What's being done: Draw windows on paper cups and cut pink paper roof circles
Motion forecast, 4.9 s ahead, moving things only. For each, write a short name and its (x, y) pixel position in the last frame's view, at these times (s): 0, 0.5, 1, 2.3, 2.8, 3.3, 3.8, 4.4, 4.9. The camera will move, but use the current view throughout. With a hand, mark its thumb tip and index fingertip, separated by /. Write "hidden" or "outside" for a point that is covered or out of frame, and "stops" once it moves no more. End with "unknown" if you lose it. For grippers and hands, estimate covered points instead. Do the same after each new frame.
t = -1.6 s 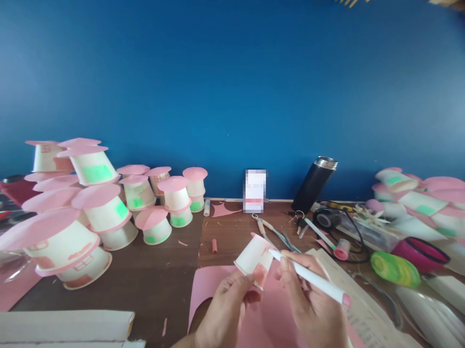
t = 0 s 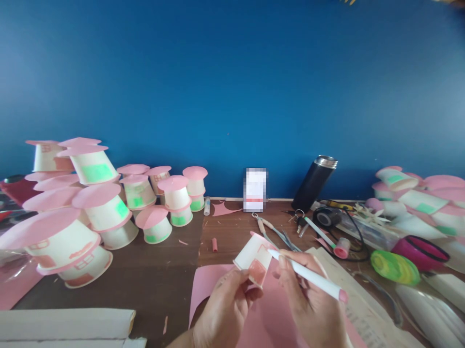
white marker with pink end: (307, 274) (306, 274) (306, 274) (302, 278) (301, 278) (312, 284) (303, 281) (300, 280) (299, 279)
right hand: (283, 264)/(279, 257) (283, 264)/(279, 258) (283, 264)/(278, 259) (280, 269)/(275, 264) (278, 268)/(274, 264) (284, 270)/(280, 262) (279, 271)/(273, 265) stops

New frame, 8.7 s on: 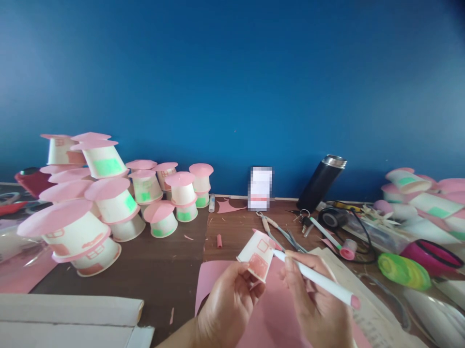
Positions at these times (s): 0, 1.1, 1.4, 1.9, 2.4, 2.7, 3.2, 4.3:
white marker with pink end: (315, 277) (306, 275) (312, 278) (314, 275) (309, 275) stops
left hand: (248, 262)/(251, 263) (249, 263)/(253, 267) (248, 263)/(252, 264) (248, 264)/(251, 265) (253, 264)/(258, 265) (256, 265)/(261, 266) (257, 265)/(260, 267) (252, 265)/(257, 264)

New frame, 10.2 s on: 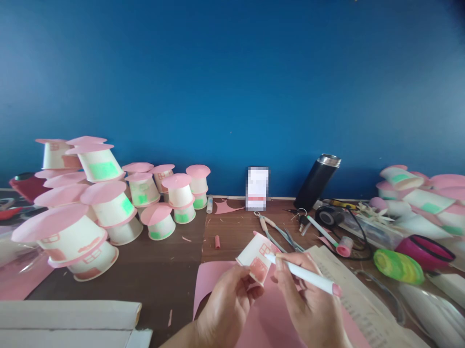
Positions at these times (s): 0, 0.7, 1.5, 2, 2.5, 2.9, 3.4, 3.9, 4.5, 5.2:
white marker with pink end: (302, 273) (315, 277) (320, 280) (295, 255) (294, 258) (295, 261) (326, 267) (315, 291) (315, 288) (313, 285)
left hand: (250, 265)/(253, 268) (245, 262)/(245, 263) (239, 254)/(243, 256) (236, 248)/(245, 247) (240, 252)/(249, 253) (260, 269)/(264, 268) (251, 264)/(248, 265) (251, 262)/(251, 264) (258, 266)/(261, 267) (259, 267)/(264, 268)
right hand: (280, 266)/(276, 264) (288, 266)/(285, 258) (302, 262)/(299, 242) (277, 249)/(277, 246) (269, 256)/(277, 247) (268, 260)/(281, 244) (310, 247)/(309, 233) (288, 267)/(283, 256) (285, 266)/(285, 260) (286, 266)/(284, 259)

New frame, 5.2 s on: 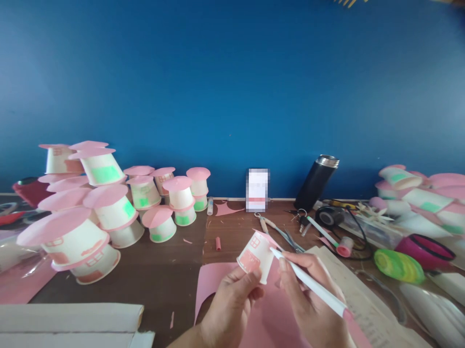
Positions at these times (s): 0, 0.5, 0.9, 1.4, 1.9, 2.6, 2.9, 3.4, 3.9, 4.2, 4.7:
left hand: (260, 268)/(264, 269) (260, 268)/(265, 270) (260, 269)/(263, 273) (260, 270)/(264, 278) (262, 271)/(265, 281) (261, 270)/(266, 281) (261, 271)/(266, 281) (262, 270)/(267, 281) (262, 270)/(267, 279) (262, 270)/(267, 279) (257, 265)/(260, 269)
right hand: (286, 266)/(284, 260) (286, 266)/(285, 260) (284, 265)/(284, 259) (285, 265)/(284, 261) (285, 266)/(284, 262) (283, 266)/(282, 263) (283, 266)/(282, 263) (282, 268)/(280, 267) (280, 270)/(278, 270) (280, 270)/(278, 270) (286, 270)/(284, 264)

